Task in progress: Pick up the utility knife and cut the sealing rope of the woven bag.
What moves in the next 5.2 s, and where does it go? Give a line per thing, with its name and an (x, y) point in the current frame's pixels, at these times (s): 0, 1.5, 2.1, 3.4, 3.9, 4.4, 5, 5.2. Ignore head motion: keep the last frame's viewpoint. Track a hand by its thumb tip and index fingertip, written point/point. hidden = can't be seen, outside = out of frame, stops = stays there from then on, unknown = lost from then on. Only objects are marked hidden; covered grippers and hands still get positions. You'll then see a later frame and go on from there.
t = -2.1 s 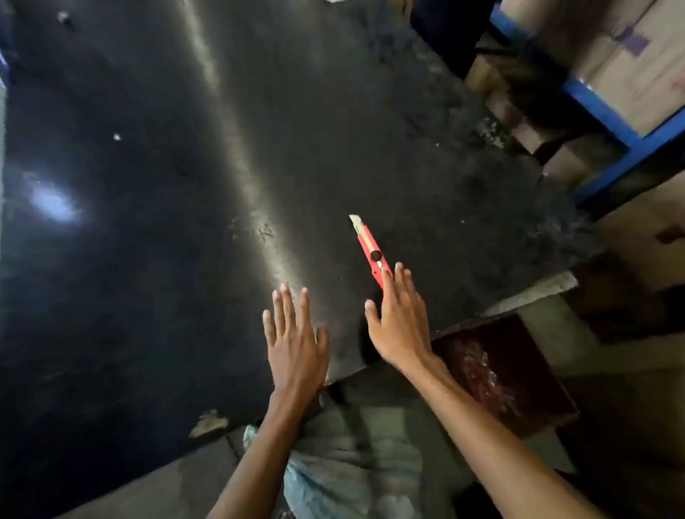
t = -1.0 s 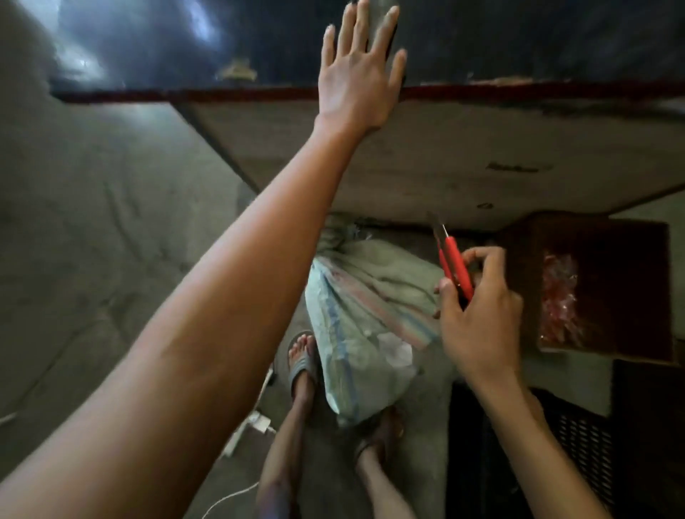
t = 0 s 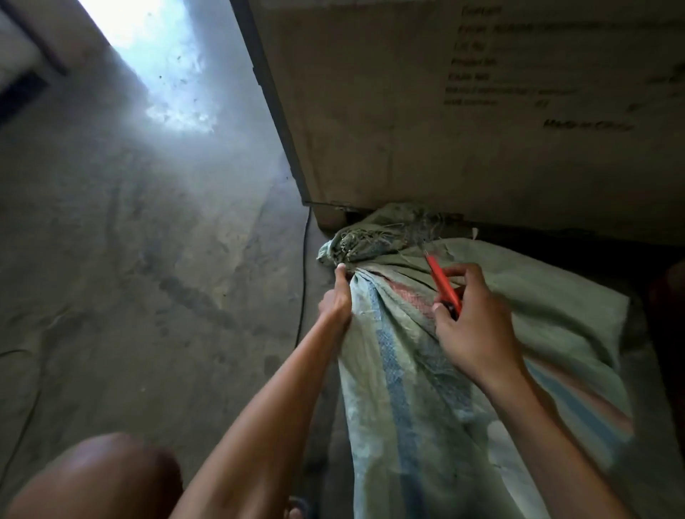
red utility knife: (442, 282) outside outside outside outside outside outside outside
green woven bag: (449, 385) (468, 324) (454, 326) (478, 336) (496, 345) (481, 338) (495, 346) (503, 370)
red plastic rope: hidden (521, 220) (502, 222) (529, 234) (552, 231) (535, 213) (579, 236) (574, 287)
left hand: (346, 260)/(355, 297) (559, 181)/(546, 211) (538, 175)/(537, 210) (544, 190)/(565, 226) (553, 213)/(557, 237) (548, 195)/(531, 214) (617, 223)/(558, 260) (632, 291)/(629, 330)
right hand: (434, 303)/(442, 271) (683, 386)/outside (620, 360)/(618, 315) (641, 352)/(659, 307) (677, 361)/(681, 302) (661, 338)/(663, 292) outside outside

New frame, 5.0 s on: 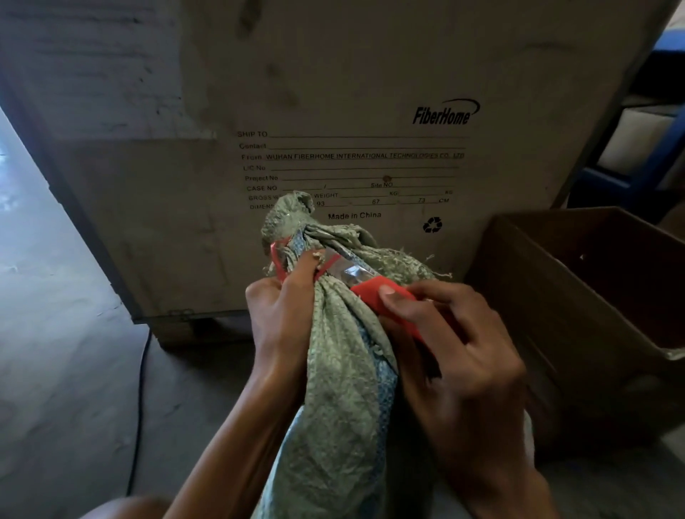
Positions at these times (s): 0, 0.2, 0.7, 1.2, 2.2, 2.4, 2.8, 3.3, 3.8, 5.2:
red utility knife: (385, 299) (488, 236) (487, 245) (484, 235) (462, 272) (483, 264) (481, 265) (447, 266) (406, 282) (490, 279)
green woven bag: (342, 407) (365, 436) (402, 426) (415, 414) (386, 426) (396, 431) (400, 427) (379, 402) (368, 408) (406, 421)
red plastic rope: (324, 266) (346, 311) (359, 285) (348, 300) (335, 293) (353, 303) (361, 305) (306, 383) hidden hidden
left hand: (331, 247)/(328, 292) (380, 303)/(390, 333) (424, 287)/(386, 326) (300, 233)/(348, 297) (390, 296)/(379, 271) (377, 337)/(375, 268) (404, 337)/(392, 276) (316, 242)/(362, 268) (325, 231)/(346, 242) (385, 261)/(410, 287)
right hand: (391, 321)/(394, 288) (469, 253)/(485, 234) (496, 260)/(497, 239) (496, 261)/(492, 246) (406, 311)/(442, 239) (440, 296)/(466, 231) (447, 296)/(469, 237) (444, 285)/(439, 239) (411, 306)/(407, 249) (434, 298)/(457, 255)

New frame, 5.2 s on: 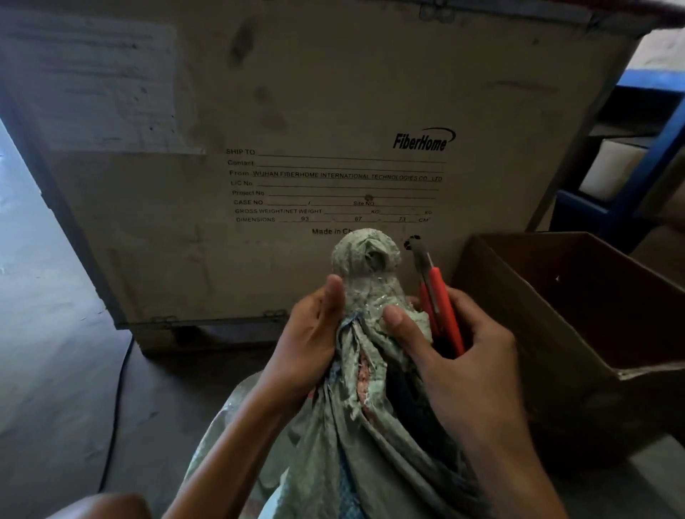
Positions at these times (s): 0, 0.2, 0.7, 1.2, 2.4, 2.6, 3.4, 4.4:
red utility knife: (439, 297) (450, 300) (468, 294) (455, 299) (395, 306) (366, 324) (372, 356) (428, 301)
green woven bag: (359, 428) (365, 432) (375, 420) (327, 430) (311, 415) (307, 418) (290, 419) (328, 484)
red plastic rope: hidden (299, 404) (310, 355) (316, 408) (372, 317) (366, 315) (344, 309) (430, 481)
left hand: (346, 278)/(377, 303) (361, 289)/(374, 302) (326, 297)/(369, 293) (328, 331)/(319, 273) (286, 245)/(326, 274) (286, 243)/(342, 293) (247, 225)/(290, 261) (335, 349)/(365, 319)
right hand: (386, 313)/(415, 274) (394, 313)/(416, 277) (419, 303)/(429, 279) (425, 300)/(444, 267) (390, 316)/(382, 274) (366, 330)/(353, 287) (366, 364)/(345, 323) (385, 328)/(393, 290)

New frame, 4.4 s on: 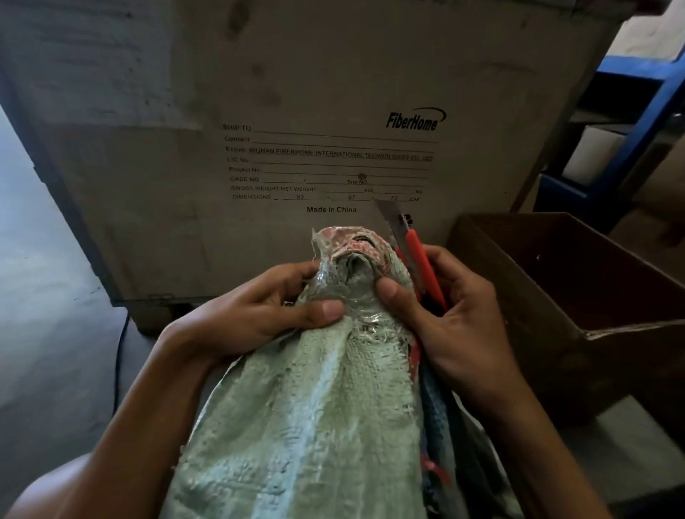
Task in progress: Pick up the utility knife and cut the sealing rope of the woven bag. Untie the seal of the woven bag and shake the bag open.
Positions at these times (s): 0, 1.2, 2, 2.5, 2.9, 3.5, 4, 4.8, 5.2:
red utility knife: (420, 260) (421, 275) (422, 297) (394, 297) (367, 309) (481, 374) outside hidden hidden
green woven bag: (332, 417) (335, 406) (318, 411) (314, 404) (316, 403) (312, 473) outside (319, 442) (335, 436)
red plastic rope: (420, 412) (377, 399) (413, 395) (368, 383) (332, 366) (312, 487) (329, 518) (336, 506) (376, 454)
left hand: (337, 305)/(362, 281) (327, 324)/(346, 261) (272, 296)/(285, 269) (244, 260)/(249, 275) (197, 280)/(251, 249) (334, 322)/(310, 333) (364, 362)/(333, 369) (304, 263)/(340, 279) (338, 306)/(338, 306)
right hand: (382, 284)/(388, 252) (375, 301)/(391, 264) (381, 353)/(393, 300) (344, 335)/(367, 301) (310, 335)/(346, 314) (473, 386)/(476, 382) outside (358, 288)/(350, 299) (416, 299)/(404, 287)

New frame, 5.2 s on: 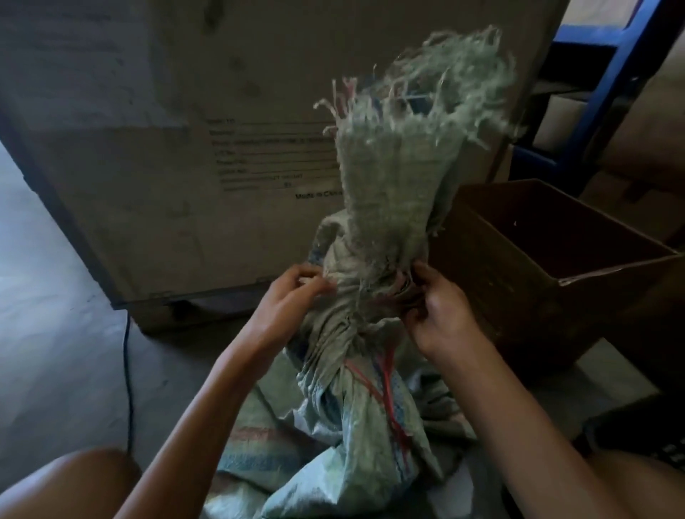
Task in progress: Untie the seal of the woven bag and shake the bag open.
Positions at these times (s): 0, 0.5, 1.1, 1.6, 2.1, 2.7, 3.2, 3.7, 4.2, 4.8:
green woven bag: (348, 391) (342, 398) (330, 413) (336, 377) (332, 394) (335, 388) (335, 375) (337, 382) (332, 370) (334, 399)
red plastic rope: (385, 401) (376, 423) (372, 428) (418, 395) (383, 378) (378, 365) (391, 344) (410, 396) (396, 361) (402, 435)
left hand: (339, 275)/(338, 277) (326, 288)/(323, 293) (312, 275)/(301, 276) (260, 244)/(267, 259) (289, 265)/(294, 279) (321, 278)/(298, 301) (274, 260)/(248, 287) (298, 300)/(279, 296) (265, 284)/(235, 285) (334, 321)/(316, 320)
right hand: (407, 265)/(396, 256) (353, 280)/(375, 268) (349, 308)/(328, 325) (406, 286)/(411, 272) (370, 291)/(388, 248) (376, 285)/(384, 303) (414, 285)/(416, 297) (381, 276)/(392, 297) (422, 264)/(410, 259) (375, 302)/(366, 294)

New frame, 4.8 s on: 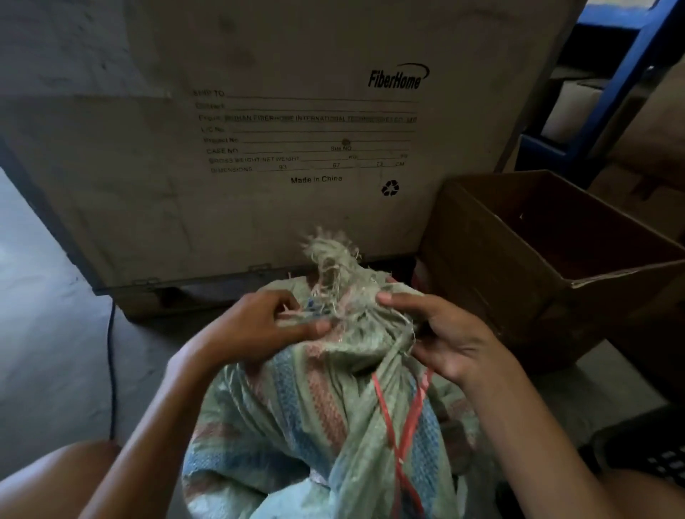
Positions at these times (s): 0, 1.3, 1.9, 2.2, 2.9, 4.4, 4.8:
green woven bag: (326, 407) (331, 368) (340, 385) (331, 391) (332, 410) hidden hidden
red plastic rope: (399, 449) (357, 340) (326, 388) (259, 363) (242, 389) hidden hidden
left hand: (328, 322)/(309, 317) (233, 257)/(247, 254) (333, 280)/(328, 305) (251, 276)/(247, 292) (221, 317)/(218, 319) unknown
right hand: (374, 303)/(365, 292) (419, 277)/(411, 273) (386, 265)/(378, 250) (449, 276)/(442, 252) (482, 284)/(479, 285) unknown

